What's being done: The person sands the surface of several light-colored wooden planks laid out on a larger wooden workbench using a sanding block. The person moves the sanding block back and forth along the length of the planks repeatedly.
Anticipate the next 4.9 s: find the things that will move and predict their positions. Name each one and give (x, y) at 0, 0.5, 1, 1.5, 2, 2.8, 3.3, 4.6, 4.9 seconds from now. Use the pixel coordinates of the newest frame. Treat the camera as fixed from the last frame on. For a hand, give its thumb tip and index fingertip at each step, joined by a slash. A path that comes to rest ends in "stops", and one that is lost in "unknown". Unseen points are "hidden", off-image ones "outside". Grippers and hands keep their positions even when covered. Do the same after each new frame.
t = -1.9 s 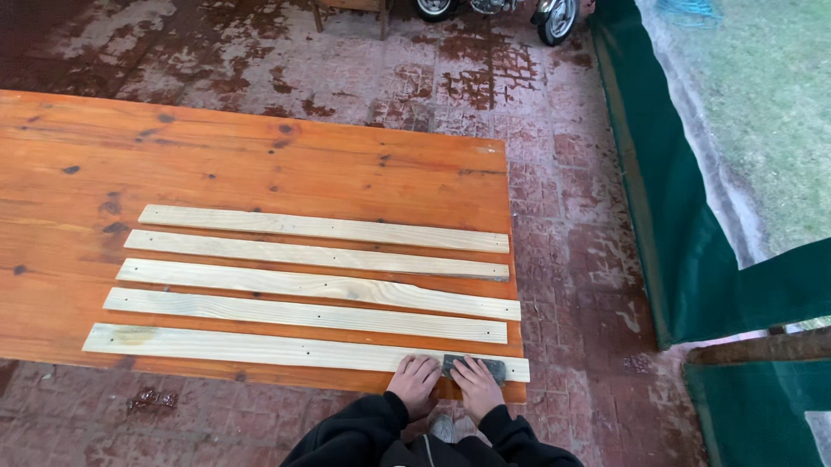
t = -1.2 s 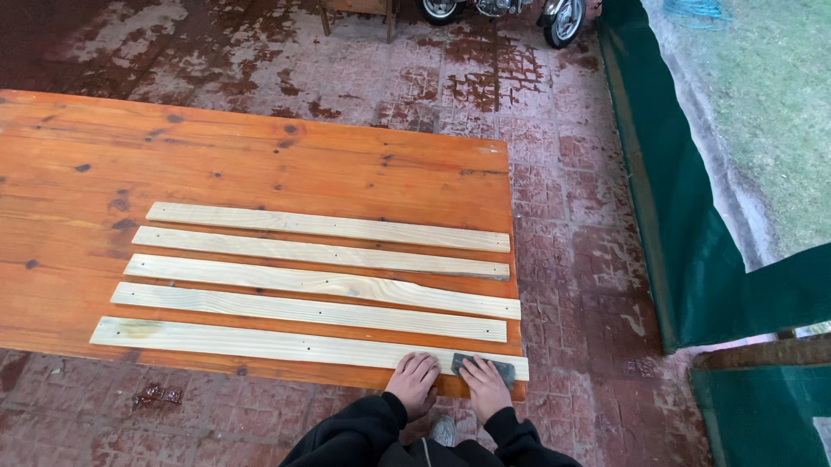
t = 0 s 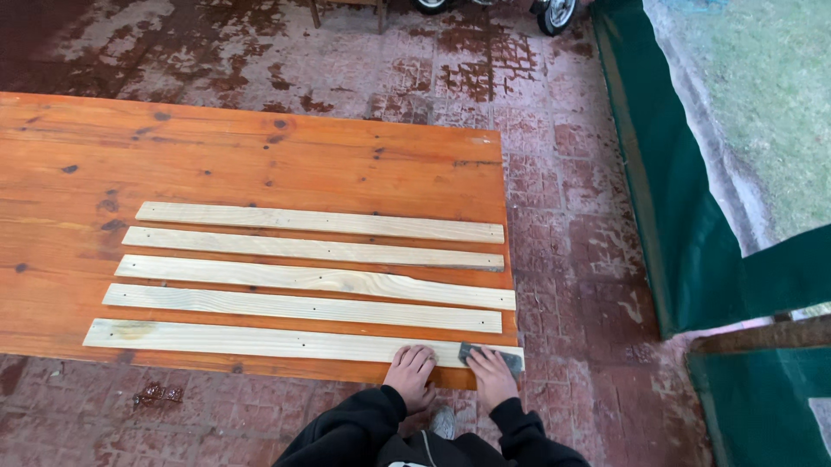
dark gray sanding block: (491, 358) (491, 361) (493, 363) (500, 359) (519, 358) (513, 361) (521, 360) (525, 363) (520, 371)
left hand: (432, 387)/(435, 362) (451, 394)/(455, 359) (457, 394)/(455, 359) (458, 392)/(456, 360) (461, 388)/(457, 361) (470, 384)/(471, 357) (473, 383)/(471, 357) (491, 391)/(485, 362) (491, 390)/(484, 364)
right hand: (476, 369)/(465, 357) (478, 376)/(466, 360) (480, 376)/(469, 363) (486, 372)/(475, 359) (505, 368)/(495, 354) (499, 373)/(490, 359) (503, 371)/(494, 356) (509, 372)/(500, 358) (506, 383)/(493, 369)

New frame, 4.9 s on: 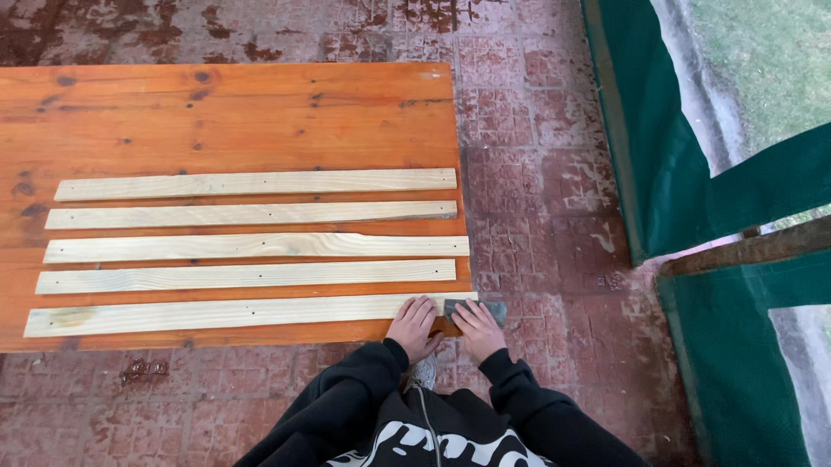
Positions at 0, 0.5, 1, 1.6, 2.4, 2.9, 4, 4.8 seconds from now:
dark gray sanding block: (475, 311) (471, 307) (481, 303) (486, 305) (484, 306) (489, 304) (311, 309) (220, 304)
left hand: (446, 333)/(437, 309) (445, 333)/(437, 310) (449, 329)/(437, 311) (450, 325)/(441, 309) (452, 328)/(443, 308) (452, 328)/(443, 308) (269, 338)/(260, 322) (192, 333)/(182, 323)
right hand: (462, 324)/(449, 312) (458, 321)/(446, 309) (467, 314)/(457, 302) (473, 316)/(462, 303) (471, 321)/(458, 308) (476, 316)/(465, 303) (307, 320)/(293, 314) (224, 310)/(213, 305)

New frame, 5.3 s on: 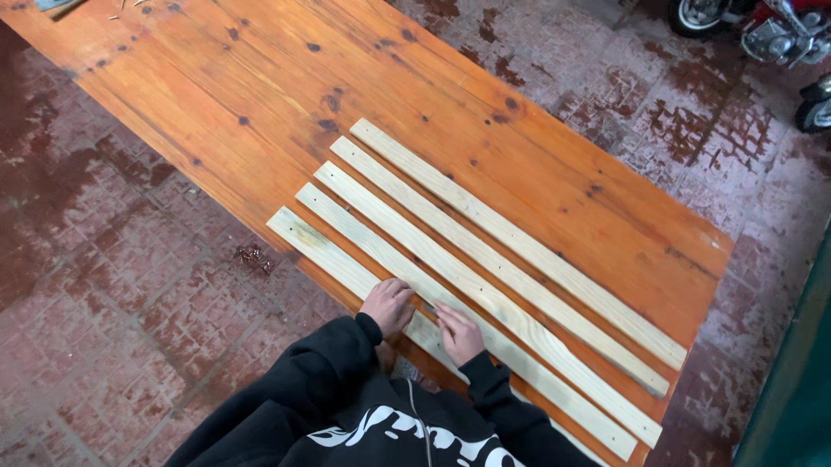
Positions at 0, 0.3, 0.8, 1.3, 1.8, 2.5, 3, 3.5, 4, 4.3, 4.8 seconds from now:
dark gray sanding block: (435, 310) (417, 284) (372, 241) (363, 226) (367, 227) (334, 219) (325, 209) (326, 207) (328, 214) (331, 212) (340, 215)
left hand: (415, 308)/(414, 294) (393, 284)/(389, 269) (345, 264)/(354, 238) (317, 225)/(318, 198) (307, 213)/(308, 191) (290, 210)/(298, 189) (288, 211)/(301, 183) (288, 215)/(301, 181) (294, 212)/(305, 184) (296, 211)/(305, 188) (298, 207)/(305, 189)
right hand: (437, 319)/(432, 310) (420, 292)/(416, 283) (375, 248)/(371, 238) (367, 235)/(366, 223) (372, 237)/(368, 226) (311, 221)/(314, 210) (300, 212)/(301, 195) (301, 211)/(299, 196) (304, 219)/(302, 205) (309, 216)/(309, 199) (320, 221)/(318, 201)

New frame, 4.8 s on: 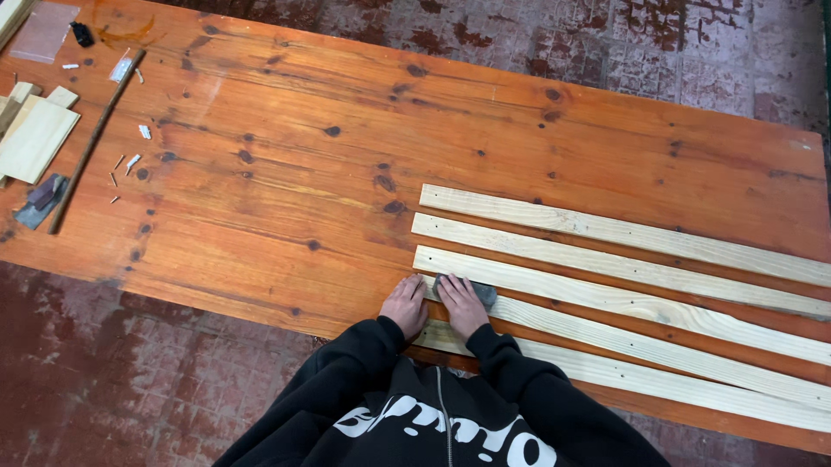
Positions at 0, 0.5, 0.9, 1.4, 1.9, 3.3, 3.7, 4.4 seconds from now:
dark gray sanding block: (465, 289) (459, 290) (464, 298) (466, 301) (467, 302) (478, 300) stops
left hand: (428, 304)/(426, 283) (433, 309)/(428, 283) (434, 312)/(428, 287) (441, 320)/(435, 292) stops
right hand: (448, 303)/(436, 285) (442, 302)/(436, 286) (444, 311)/(440, 297) (447, 314)/(440, 300) (449, 316)/(441, 301) (460, 312)/(453, 296) (459, 318)/(451, 303) (460, 321)/(453, 305)

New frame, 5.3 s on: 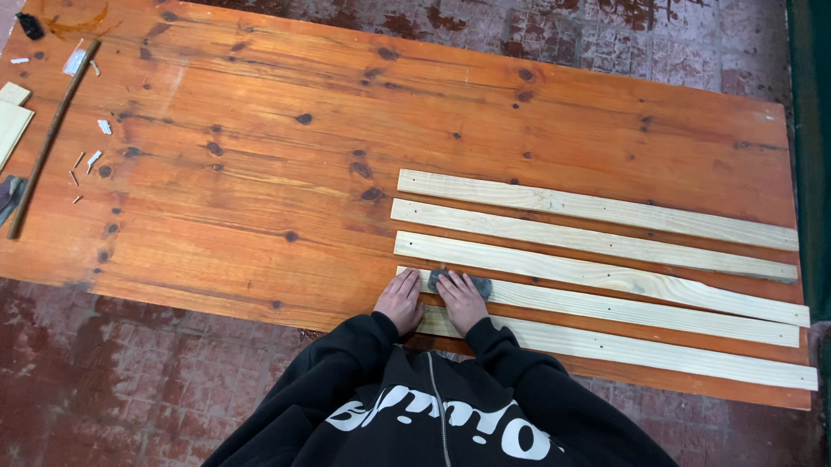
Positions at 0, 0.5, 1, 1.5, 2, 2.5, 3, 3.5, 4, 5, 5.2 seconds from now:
dark gray sanding block: (460, 284) (465, 287) (470, 287) (470, 291) (466, 289) (465, 286) (474, 287) (477, 292) (469, 293) (484, 288) (474, 286)
right hand: (444, 298)/(436, 283) (450, 302)/(440, 287) (453, 302)/(445, 286) (455, 306)/(446, 291) (449, 303)/(442, 289) (448, 300)/(440, 286) (458, 299)/(450, 284) (462, 306)/(452, 292) (453, 308)/(443, 294) (467, 298)/(460, 285) (456, 298)/(449, 285)

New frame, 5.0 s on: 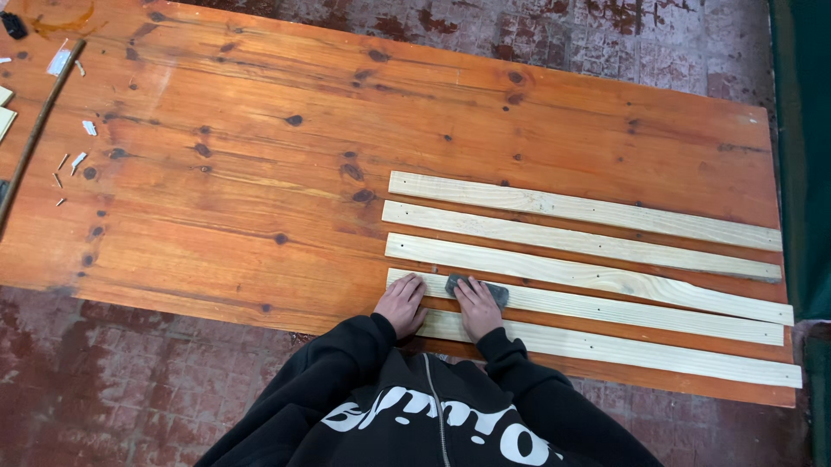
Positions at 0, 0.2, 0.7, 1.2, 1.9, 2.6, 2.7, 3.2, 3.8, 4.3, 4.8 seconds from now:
left hand: (428, 309)/(426, 285) (427, 309)/(426, 285) (427, 310)/(426, 285) (427, 310)/(425, 285) (433, 311)/(429, 282) (433, 311)/(429, 283) (434, 311)/(429, 283) (438, 313)/(436, 287) (438, 313)/(436, 286) (447, 313)/(444, 289) (453, 312)/(450, 289)
right hand: (460, 300)/(453, 287) (449, 300)/(442, 287) (458, 303)/(450, 289) (456, 308)/(447, 294) (458, 308)/(448, 294) (458, 309)/(449, 295) (455, 303)/(448, 289) (459, 309)/(451, 294) (465, 308)/(456, 293) (467, 310)/(457, 296) (470, 315)/(458, 303)

